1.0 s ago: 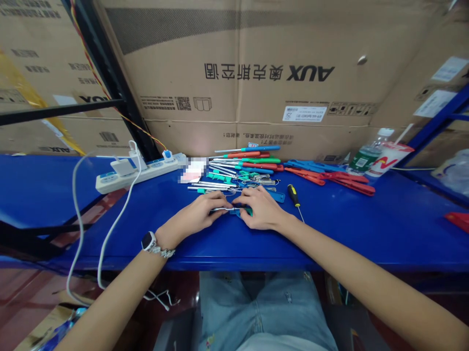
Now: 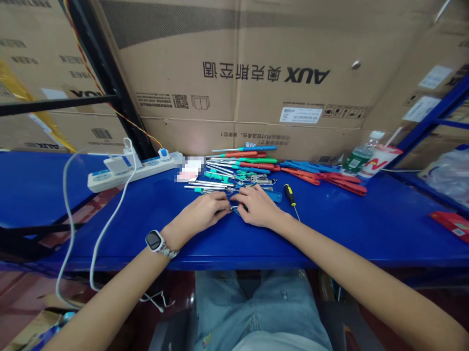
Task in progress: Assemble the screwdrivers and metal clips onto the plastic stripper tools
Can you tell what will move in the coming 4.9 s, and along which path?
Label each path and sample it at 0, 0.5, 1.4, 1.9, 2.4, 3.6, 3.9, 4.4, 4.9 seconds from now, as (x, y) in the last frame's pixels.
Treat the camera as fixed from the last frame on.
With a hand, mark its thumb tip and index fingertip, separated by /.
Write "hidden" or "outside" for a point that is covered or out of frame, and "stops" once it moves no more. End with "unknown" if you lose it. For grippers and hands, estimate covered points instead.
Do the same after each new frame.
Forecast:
blue tool body with metal tube and green trigger: (234, 208) (244, 205) (253, 207) (254, 208) (254, 207) (253, 205) (252, 204) (248, 204) (248, 205)
left hand: (231, 211)/(230, 215) (234, 206)/(231, 210) (253, 213)/(252, 206) (253, 214)/(254, 206) (253, 213)/(253, 205) (254, 212)/(250, 204) (252, 213)/(245, 195) (249, 211)/(247, 203) (246, 210)/(247, 205)
right hand: (238, 204)/(231, 202) (257, 210)/(248, 206) (266, 215)/(256, 205) (264, 215)/(258, 203) (263, 213)/(257, 201) (263, 204)/(262, 206) (263, 204)/(262, 206) (254, 205)/(249, 201) (252, 207)/(247, 204)

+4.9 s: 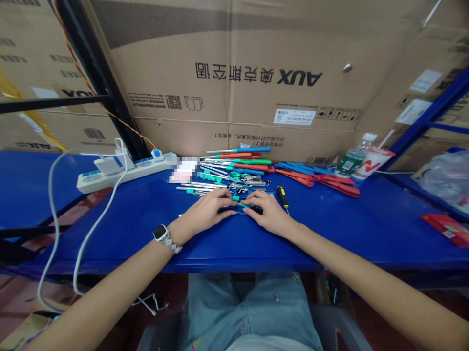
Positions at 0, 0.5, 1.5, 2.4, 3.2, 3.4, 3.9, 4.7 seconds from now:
left hand: (237, 211)/(239, 206) (230, 206)/(233, 206) (237, 203)/(242, 203) (233, 205)/(236, 207) (225, 206)/(230, 208) (227, 205)/(226, 212) (224, 206)/(230, 205) (228, 178)/(235, 179)
right hand: (244, 209)/(239, 206) (244, 208)/(242, 204) (245, 208)/(241, 196) (244, 208)/(240, 203) (246, 207)/(243, 198) (246, 207)/(242, 200) (247, 206)/(244, 206) (257, 190)/(257, 189)

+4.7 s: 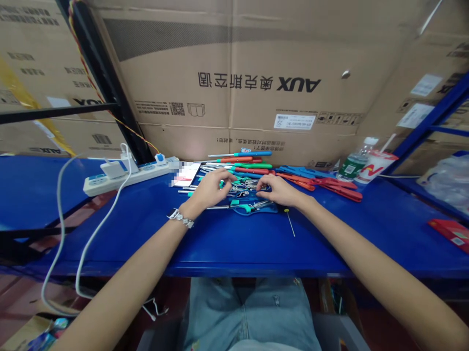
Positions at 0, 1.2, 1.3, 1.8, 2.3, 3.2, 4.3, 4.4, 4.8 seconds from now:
blue tool body with metal tube and green trigger: (243, 208) (249, 209) (251, 209) (252, 210) (253, 209) (253, 208) (248, 206) stops
blue plastic handle cover: (251, 198) (253, 185) (257, 195) (257, 200) (258, 201) (258, 201) (253, 200) (253, 199) (251, 205)
left hand: (229, 181)/(236, 183) (253, 200)/(243, 199) (257, 213)/(247, 205) (254, 213)/(242, 210) (254, 213)/(244, 210) (255, 213)/(243, 210) (251, 214)/(249, 192) (246, 213)/(247, 189) (237, 217)/(236, 199)
right hand: (258, 193)/(258, 193) (264, 214)/(255, 202) (262, 216)/(255, 206) (258, 219)/(255, 207) (259, 213)/(254, 208) (261, 212)/(252, 209) (253, 207)/(246, 196) (255, 207)/(250, 196) (254, 212)/(251, 202)

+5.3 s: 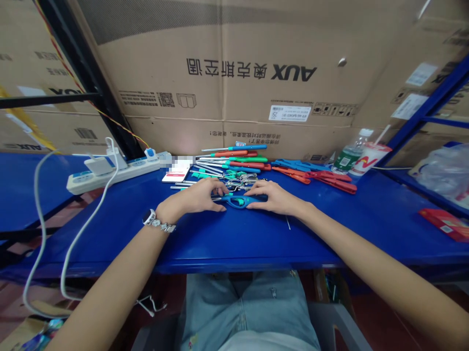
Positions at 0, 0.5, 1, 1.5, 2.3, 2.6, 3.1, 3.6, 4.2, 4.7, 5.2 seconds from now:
left hand: (226, 211)/(227, 197) (224, 208)/(226, 199) (244, 209)/(237, 200) (244, 210)/(238, 199) (245, 209)/(241, 198) (247, 209)/(242, 198) (245, 209)/(242, 198) (247, 208)/(243, 198) (246, 209)/(242, 199) (248, 210)/(242, 200) (245, 207)/(242, 198)
right hand: (246, 208)/(242, 197) (245, 207)/(240, 197) (247, 205)/(242, 198) (251, 205)/(248, 198) stops

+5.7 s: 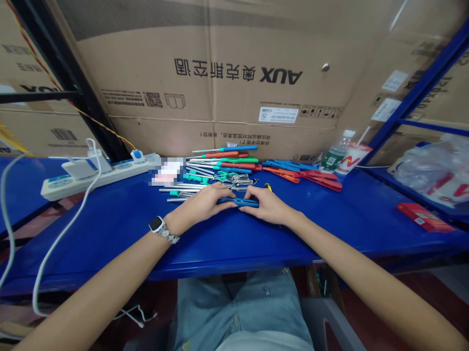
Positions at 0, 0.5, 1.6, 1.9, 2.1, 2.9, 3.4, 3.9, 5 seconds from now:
blue tool body with metal tube and green trigger: (237, 203) (240, 204) (229, 181) (213, 184) (208, 176) (225, 185) stops
blue plastic handle cover: (243, 202) (244, 203) (233, 191) (213, 196) (191, 204) (215, 190) (215, 190) hidden hidden
left hand: (237, 204)/(238, 201) (237, 205)/(236, 205) (227, 161)/(228, 176) (226, 159)/(227, 167) (223, 171)/(219, 180) (225, 188)/(224, 193) stops
right hand: (241, 209)/(248, 204) (240, 208)/(248, 207) (230, 183)/(228, 200) (230, 187)/(229, 204) (230, 196)/(227, 191) (268, 160)/(267, 164) (270, 158)/(268, 161) (260, 165)/(263, 164) (252, 170)/(255, 173)

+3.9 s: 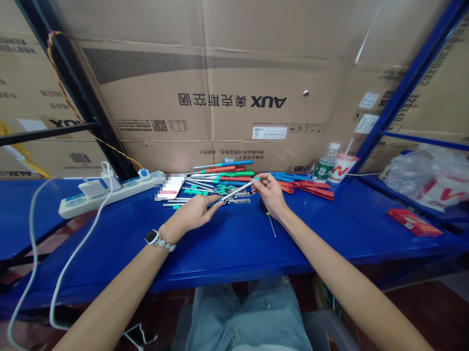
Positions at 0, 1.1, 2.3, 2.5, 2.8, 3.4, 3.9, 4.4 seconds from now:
blue tool body with metal tube and green trigger: (221, 201) (222, 199) (227, 203) (227, 198) (230, 196) (225, 194) (218, 219) (232, 219)
blue plastic handle cover: hidden hidden (224, 206) (224, 203) (231, 208) (231, 199) (223, 219) (236, 217)
black and yellow screwdriver: (269, 216) (269, 216) (269, 216) (269, 216) (269, 216) (269, 216) (269, 216) (263, 206)
left hand: (223, 204)/(222, 208) (224, 203)/(224, 205) (227, 210)/(234, 194) (231, 205)/(235, 193) (233, 167)/(235, 176) (215, 170)/(225, 187) (216, 195)/(200, 215) (246, 225)/(244, 216)
right hand: (252, 180)/(256, 179) (245, 185)/(249, 187) (222, 200)/(233, 202) (225, 196)/(233, 197) (228, 196)/(232, 203) (227, 203)/(228, 209) (217, 226)/(223, 215) (259, 207)/(262, 197)

